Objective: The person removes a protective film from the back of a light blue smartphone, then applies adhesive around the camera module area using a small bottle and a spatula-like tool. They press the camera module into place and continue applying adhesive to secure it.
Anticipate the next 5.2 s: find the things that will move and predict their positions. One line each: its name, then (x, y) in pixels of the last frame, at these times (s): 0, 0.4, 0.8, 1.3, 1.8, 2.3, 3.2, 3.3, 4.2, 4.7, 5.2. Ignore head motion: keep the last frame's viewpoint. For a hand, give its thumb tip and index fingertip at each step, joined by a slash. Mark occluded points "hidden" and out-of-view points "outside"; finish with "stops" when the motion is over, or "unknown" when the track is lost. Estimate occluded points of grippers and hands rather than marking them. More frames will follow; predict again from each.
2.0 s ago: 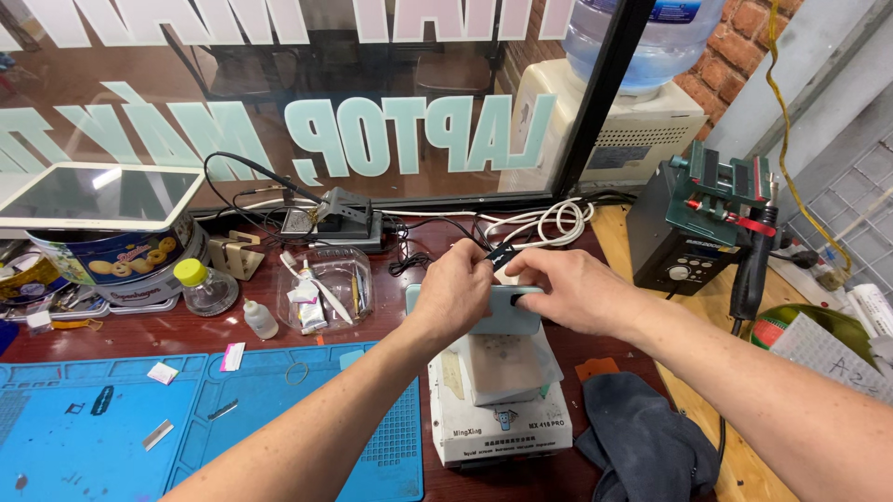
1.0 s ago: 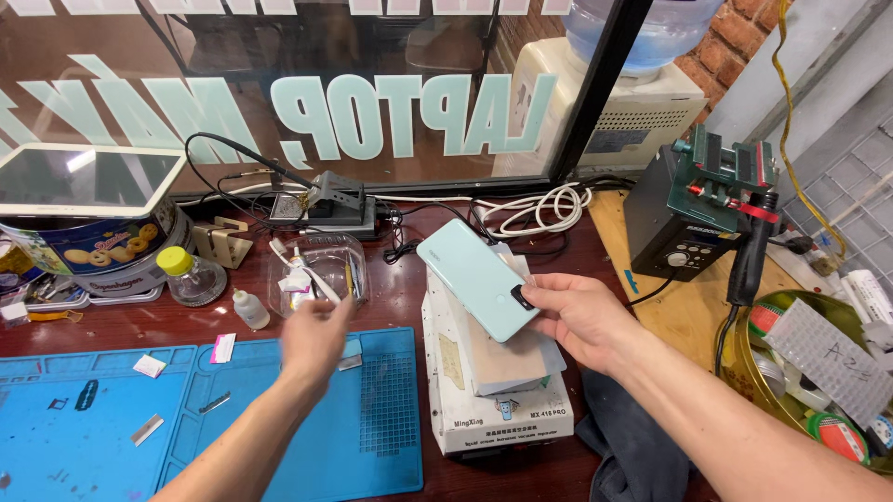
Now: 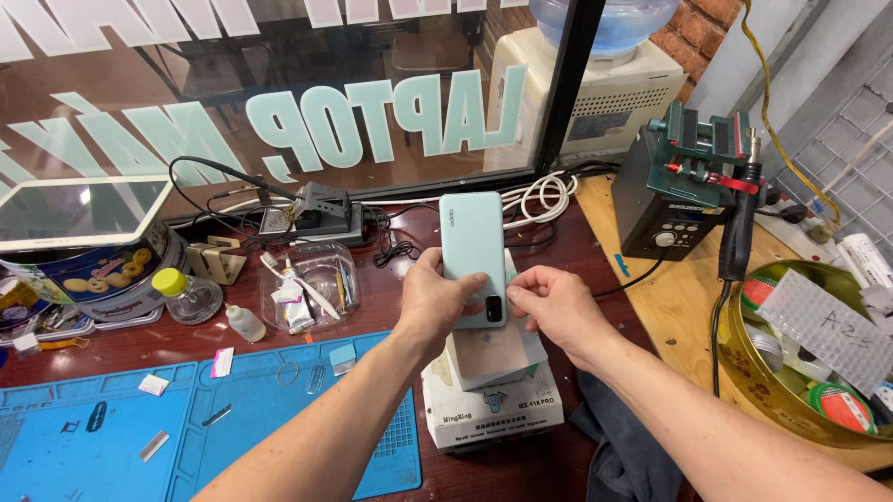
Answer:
right hand: (510, 290)/(507, 293) (509, 292)/(506, 299) (512, 294)/(506, 295) (513, 294)/(510, 302) (514, 298)/(514, 307) (519, 297)/(516, 304) (514, 296)/(514, 304) (512, 297)/(513, 305) (517, 301)/(515, 311) (512, 303)/(515, 311) (514, 308)/(517, 316)

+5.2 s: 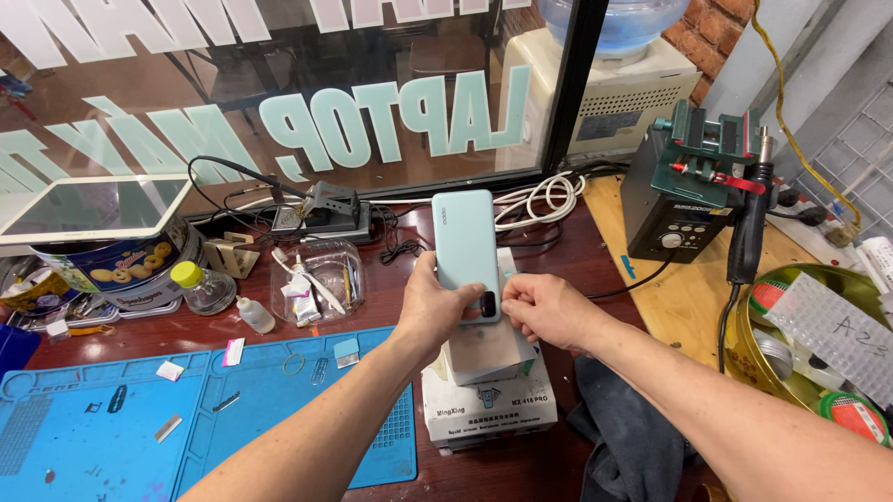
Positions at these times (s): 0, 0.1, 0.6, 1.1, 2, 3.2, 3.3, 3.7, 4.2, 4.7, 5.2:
light blue smartphone: (466, 257) (468, 255) (376, 280) (203, 335) (248, 283) (421, 252) (423, 252) (421, 253) (421, 255) (419, 257) (420, 248)
small translucent squeeze bottle: (255, 315) (255, 315) (255, 315) (274, 293) (331, 204) (533, 266) (533, 268) (530, 266) (529, 268) (551, 218) (568, 305)
thin translucent plastic pry card: (502, 304) (504, 302) (478, 243) hidden hidden (511, 273) stops
left hand: (482, 286)/(458, 264) (482, 285)/(458, 264) (386, 290)/(385, 285) (209, 332)/(218, 334) (254, 286)/(267, 281) (437, 260)/(432, 253) (436, 259)/(431, 254) (435, 261)/(430, 255) (436, 262)/(430, 257) (432, 260)/(429, 258) (434, 248)/(430, 247)
right hand: (504, 306)/(507, 314) (504, 305)/(507, 314) (473, 223)/(477, 241) (283, 317)/(295, 289) (351, 210)/(366, 192) (534, 282)/(527, 257) (533, 282)/(526, 258) (530, 281)/(522, 261) (529, 282)/(521, 261) (556, 225)/(544, 213) (561, 317)/(576, 296)

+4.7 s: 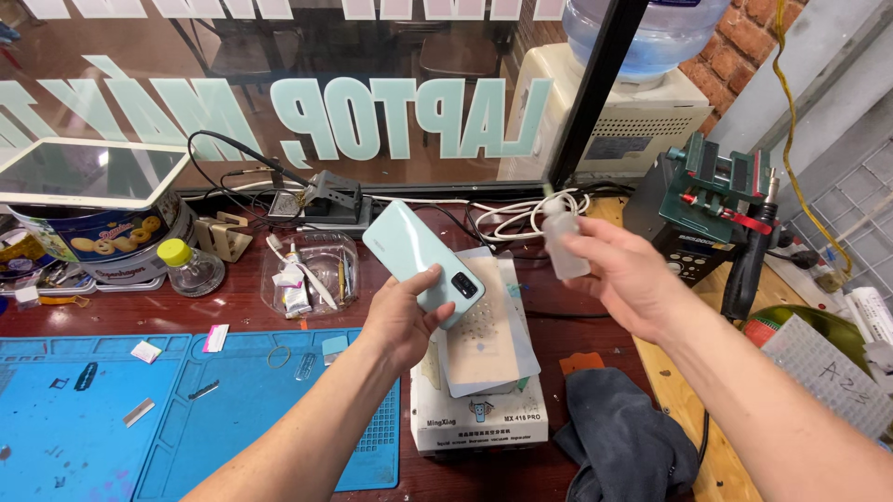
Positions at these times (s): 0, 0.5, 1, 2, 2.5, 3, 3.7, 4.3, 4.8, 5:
light blue smartphone: (423, 264) (425, 255) (436, 248) (422, 260) (420, 263) (421, 263) (442, 257) (443, 249) (446, 271) (442, 286)
small translucent squeeze bottle: (564, 240) (564, 325) (557, 325) stops
thin translucent plastic pry card: (513, 291) (513, 291) (513, 291) (504, 289) (484, 284) (482, 283) (491, 295) (502, 273) (502, 266) (493, 267)
left hand: (436, 268)/(431, 266) (440, 256)/(434, 254) (452, 260)/(444, 254) (435, 265)/(427, 265) (436, 266)/(428, 266) (437, 266)/(428, 268) (461, 270)/(450, 263) (458, 253)/(452, 249) (415, 254)/(416, 256) (406, 269)/(402, 277)
right hand: (568, 246)/(555, 233) (556, 336)/(572, 316) (536, 266)/(527, 253) (500, 281)/(502, 280) (486, 276)/(485, 275) (484, 276)/(483, 276) (495, 296)/(495, 299) (508, 278)/(503, 272) (514, 275)/(510, 268) (504, 277)/(498, 266)

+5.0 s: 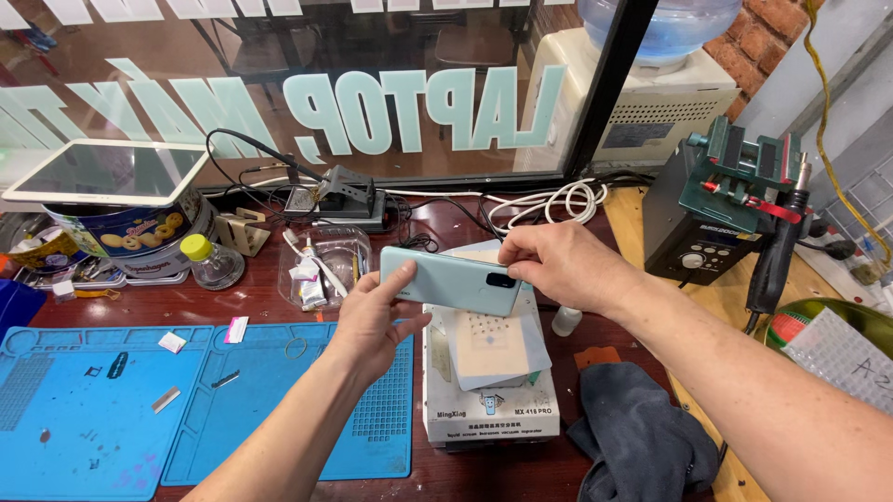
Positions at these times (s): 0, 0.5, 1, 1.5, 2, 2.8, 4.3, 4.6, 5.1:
left hand: (412, 263)/(409, 272) (505, 301)/(494, 265) (503, 302)/(490, 271) (506, 303)/(490, 271) (505, 300)/(489, 272) (502, 299)/(485, 268) (494, 298)/(496, 263) stops
right hand: (512, 272)/(506, 261) (514, 265)/(505, 259) (509, 264)/(507, 265) (511, 265)/(510, 266) (504, 266)/(512, 269) (513, 268)/(513, 269) (518, 272)/(517, 273) (517, 276)/(516, 278) (518, 278)/(518, 281)

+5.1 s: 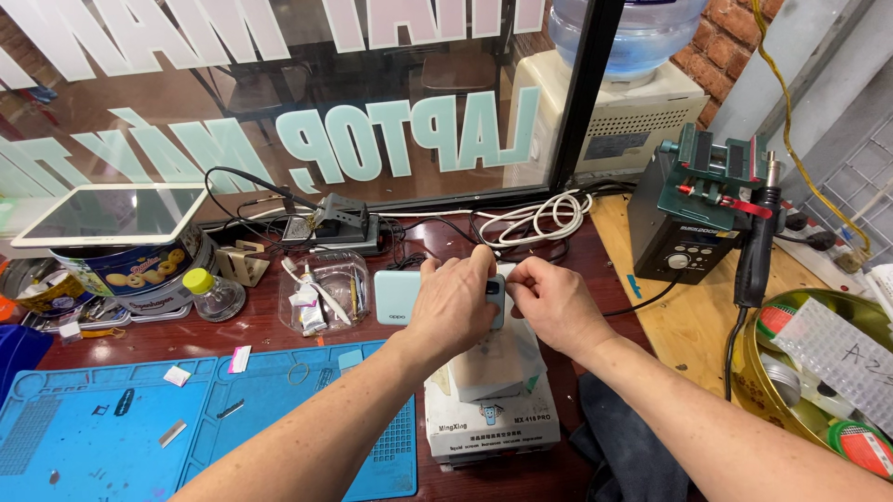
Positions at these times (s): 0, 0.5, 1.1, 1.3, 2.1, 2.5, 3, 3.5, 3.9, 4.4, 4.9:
thin translucent plastic pry card: (505, 275) (507, 277) (506, 277) (504, 278) (506, 283) (506, 288) (505, 290) (504, 294) stops
left hand: (486, 307)/(486, 275) (485, 306)/(485, 277) (485, 306)/(484, 278) (485, 307)/(483, 279) (490, 329)/(505, 272) (493, 330)/(492, 278) (491, 327)/(492, 281) (489, 325)/(491, 284) stops
right hand: (509, 287)/(510, 290) (510, 288)/(509, 291) (509, 291)/(508, 291) (508, 293)/(507, 293) (506, 294)/(507, 292) (508, 297)/(507, 295) (507, 299)/(508, 298) (505, 301)/(507, 298) (506, 303)/(505, 300) (504, 307)/(505, 302) (506, 312)/(505, 309)

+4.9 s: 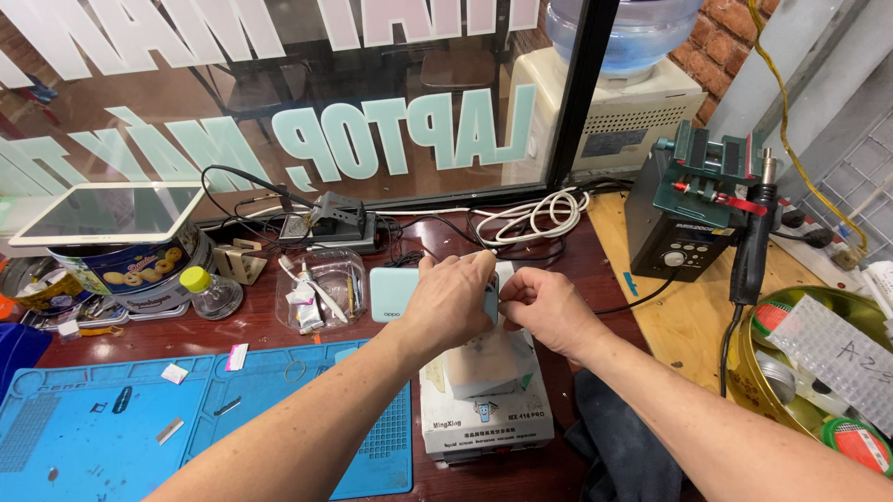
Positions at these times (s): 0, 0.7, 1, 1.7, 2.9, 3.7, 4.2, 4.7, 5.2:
right hand: (501, 308)/(501, 305) (516, 291)/(513, 284) (509, 292)/(505, 288) (504, 298)/(503, 300) (509, 292)/(509, 292) (526, 279)/(524, 272) (520, 284)/(514, 280) (502, 299)/(498, 298) (511, 298)/(504, 293)

